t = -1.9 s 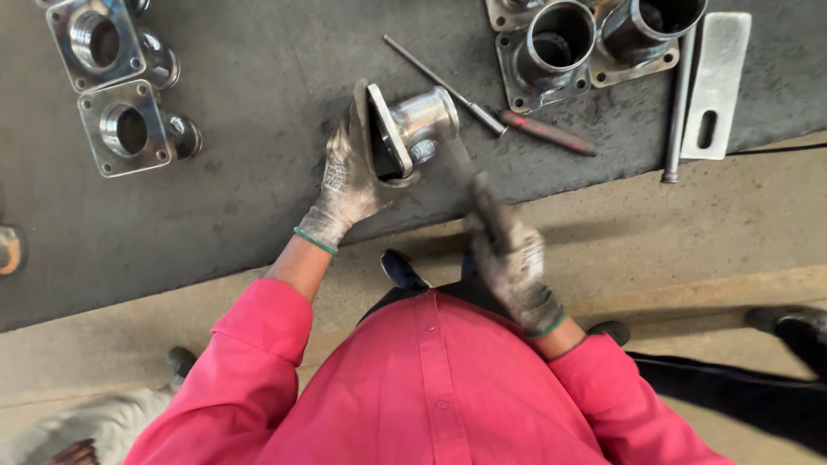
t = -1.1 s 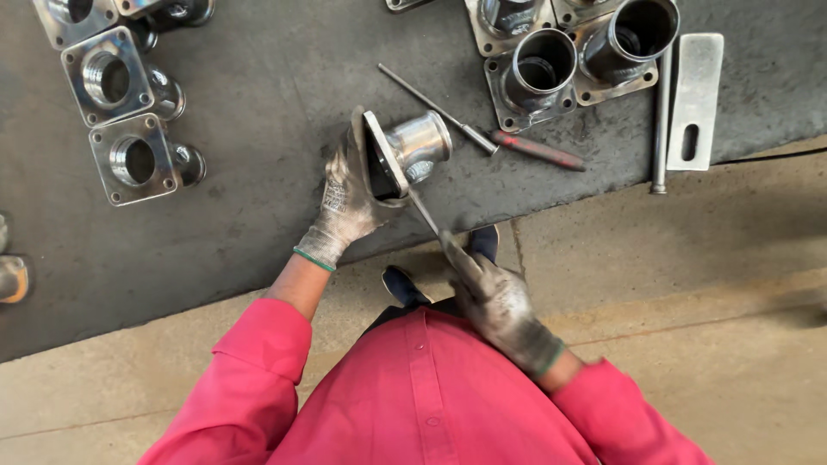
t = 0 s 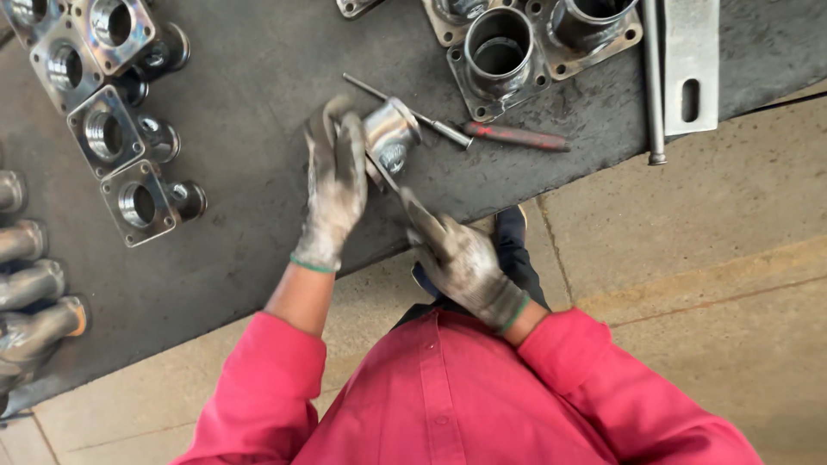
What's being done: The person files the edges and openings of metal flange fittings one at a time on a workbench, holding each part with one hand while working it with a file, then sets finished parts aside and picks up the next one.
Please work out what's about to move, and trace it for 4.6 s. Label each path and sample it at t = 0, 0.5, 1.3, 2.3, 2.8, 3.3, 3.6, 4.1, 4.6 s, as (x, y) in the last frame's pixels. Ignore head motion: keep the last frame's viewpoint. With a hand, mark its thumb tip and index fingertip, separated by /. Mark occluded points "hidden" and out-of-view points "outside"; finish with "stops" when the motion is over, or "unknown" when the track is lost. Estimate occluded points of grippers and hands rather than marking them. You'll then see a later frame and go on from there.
steel pipe fitting with square flange: (384, 136) (378, 129) (383, 130) (357, 180) (318, 184) (341, 156) (328, 173) (336, 179) (327, 186)
flat metal hand file: (401, 194) (403, 203) (419, 195) (440, 228) (399, 203) (365, 203) (396, 217) (383, 229) (401, 197)
left hand: (352, 126)/(339, 104) (340, 95)/(344, 93) (380, 146)/(322, 98) (369, 209)/(306, 171) (287, 209)/(281, 171) (291, 177)/(305, 151) (312, 191)/(296, 166) (286, 197)/(311, 170) (274, 197)/(309, 170)
right hand: (423, 247)/(419, 206) (422, 255)/(413, 204) (434, 233)/(429, 186) (474, 267)/(457, 230) (449, 248)/(425, 212) (424, 238)/(389, 211) (447, 248)/(408, 221) (447, 257)/(400, 230) (442, 234)/(424, 201)

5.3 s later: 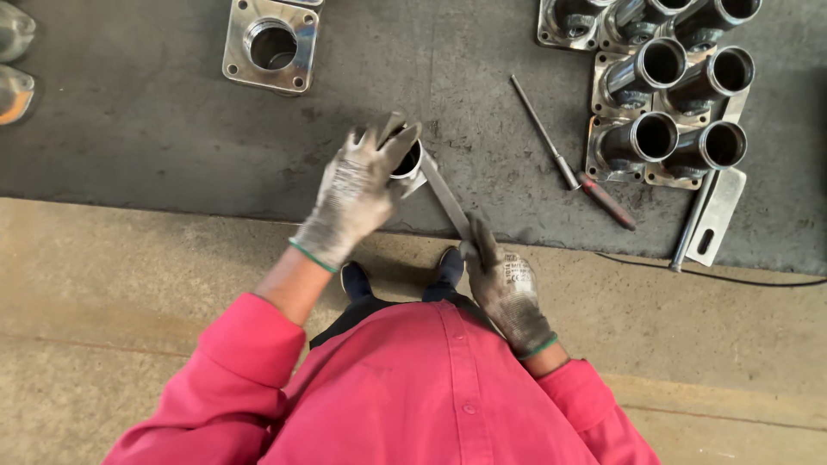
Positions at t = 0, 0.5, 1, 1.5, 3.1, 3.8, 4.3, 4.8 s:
steel pipe fitting with square flange: (406, 161) (414, 184) (416, 165) (423, 174) (465, 177) (470, 173) (462, 171) (461, 171)
flat metal hand file: (451, 207) (453, 214) (540, 291) (531, 188) (474, 205) (490, 145) (485, 140) (506, 172)
left hand: (418, 179)/(415, 121) (401, 210)/(390, 148) (377, 184)/(392, 140) (440, 172)/(432, 137) (458, 203)/(459, 152) (458, 205)/(469, 154) (459, 200)/(465, 158) (461, 199)/(469, 155)
right hand: (472, 254)/(476, 220) (458, 257)/(465, 222) (541, 337)/(554, 313) (536, 237)/(550, 225) (519, 231)/(508, 220) (521, 221)/(506, 187) (538, 215)/(515, 186) (513, 218)/(517, 174)

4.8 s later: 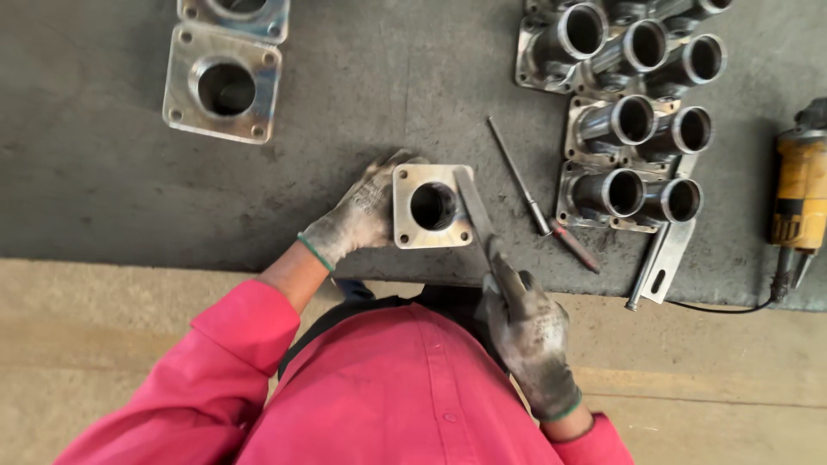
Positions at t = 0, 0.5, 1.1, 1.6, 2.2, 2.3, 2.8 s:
flat metal hand file: (481, 220) (473, 181) (470, 202) (449, 258) (510, 207) (445, 244) (520, 198)
left hand: (432, 235)/(441, 188) (431, 235)/(441, 186) (433, 232)/(445, 183) (430, 234)/(438, 186) (426, 236)/(440, 184) (423, 229)/(434, 176) (432, 221)/(435, 165)
right hand: (486, 264)/(492, 225) (490, 253)/(491, 218) (498, 273)/(498, 235) (497, 298)/(487, 263) (508, 277)/(511, 237) (473, 297)/(480, 269) (518, 238)/(541, 210)

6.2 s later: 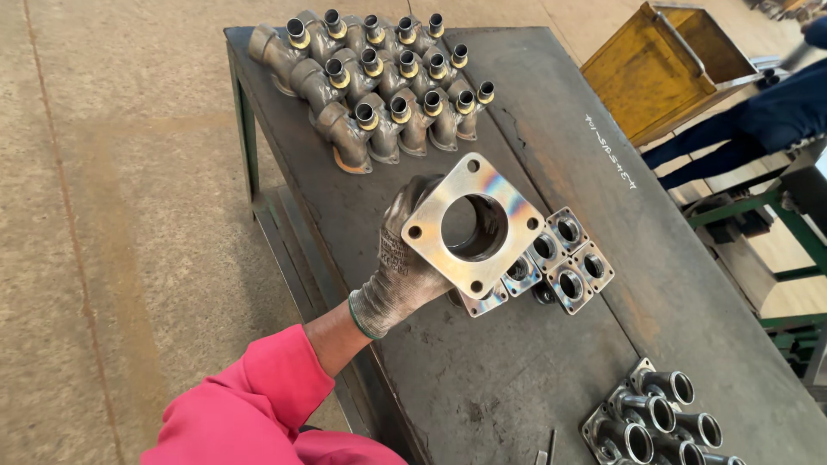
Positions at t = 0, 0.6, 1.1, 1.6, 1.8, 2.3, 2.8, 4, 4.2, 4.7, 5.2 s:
steel pipe fitting with square flange: (473, 226) (496, 275) (507, 358) (530, 320) (538, 311) stops
steel pipe fitting with square flange: (620, 438) (620, 438) (620, 438) (620, 438) (620, 438) (620, 438) (625, 441) (481, 422) (489, 424) (477, 421) (497, 429)
left hand: (493, 251)/(467, 189) (482, 278)/(485, 255) (482, 335)/(500, 341) (504, 338)/(505, 305) (513, 331)/(510, 300) (507, 357)/(507, 318) outside/(642, 411) (485, 401)/(477, 394) (466, 425)/(484, 394) (481, 394)/(484, 394) (469, 457)/(497, 399)

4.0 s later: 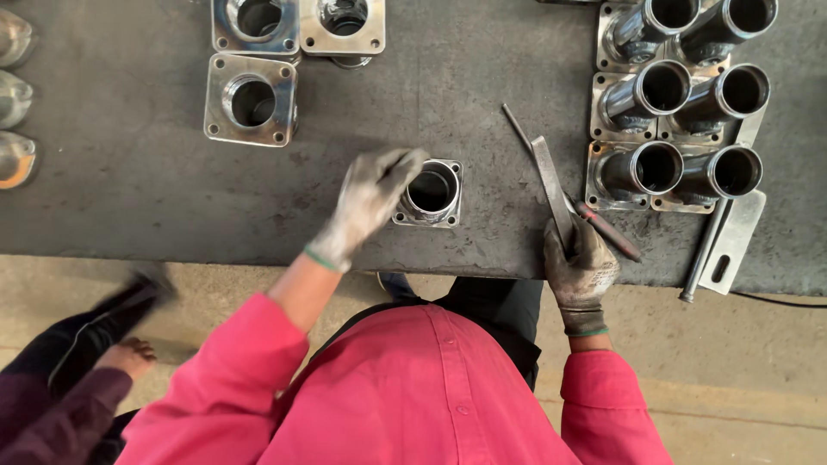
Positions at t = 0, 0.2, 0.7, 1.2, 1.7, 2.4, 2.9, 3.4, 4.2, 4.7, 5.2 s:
flat metal hand file: (553, 190) (551, 193) (549, 192) (529, 196) (464, 221) (467, 225) (462, 204) (470, 214) (464, 200) (462, 190) (467, 202)
steel pipe fitting with square flange: (429, 191) (429, 192) (429, 191) (441, 184) (437, 187) (439, 180) (437, 176) (438, 173) stops
left hand: (422, 164)/(418, 162) (426, 204)/(415, 161) (418, 159)/(425, 150) (458, 218)/(427, 150) (446, 216)/(435, 150) (451, 210)/(435, 147) (451, 207)/(432, 143) (453, 204)/(434, 139) (449, 202)/(431, 140) (449, 204)/(431, 135) (447, 202)/(436, 134)
right hand: (550, 229)/(568, 217) (549, 230)/(569, 216) (547, 233)/(569, 215) (530, 253)/(535, 249) (483, 295)/(478, 235) (477, 279)/(478, 236) (477, 268)/(475, 217) (478, 264)/(480, 221) stops

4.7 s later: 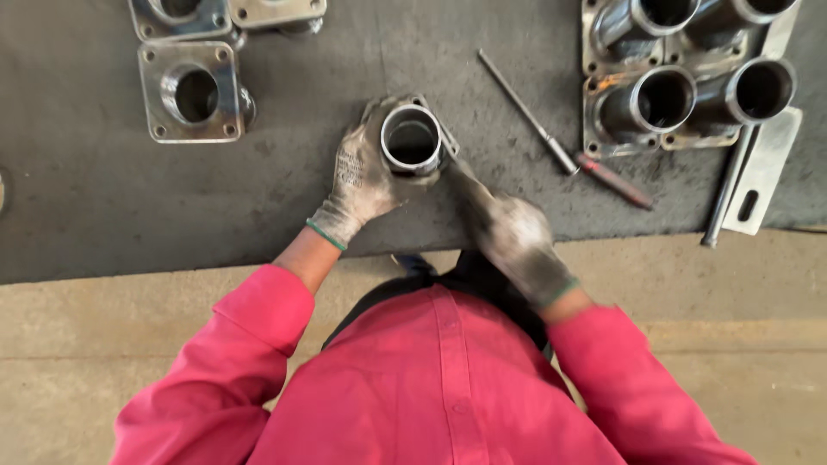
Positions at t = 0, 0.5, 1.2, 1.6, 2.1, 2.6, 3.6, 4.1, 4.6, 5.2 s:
flat metal hand file: (451, 155) (457, 168) (460, 171) (473, 176) (461, 177) (453, 198) (457, 194) (471, 236) (464, 173) (474, 185)
steel pipe fitting with square flange: (413, 138) (414, 139) (411, 140) (418, 151) (414, 142) (409, 148) (418, 157) (409, 157) (412, 153) (425, 150)
left hand: (437, 173)/(405, 100) (435, 171)/(410, 98) (417, 169)/(401, 92) (424, 177)/(451, 122) (421, 167)/(437, 94) (417, 175)/(416, 98) (439, 172)/(421, 99) (401, 185)/(436, 120) (411, 183)/(435, 113) (423, 178)/(431, 99)
right hand: (482, 227)/(477, 185) (476, 228)/(470, 181) (491, 238)/(482, 203) (492, 248)/(494, 210) (478, 239)/(487, 196) (467, 248)/(480, 196) (464, 247)/(480, 196) (496, 289)/(503, 244) (478, 248)/(484, 198) (483, 260)/(495, 215)

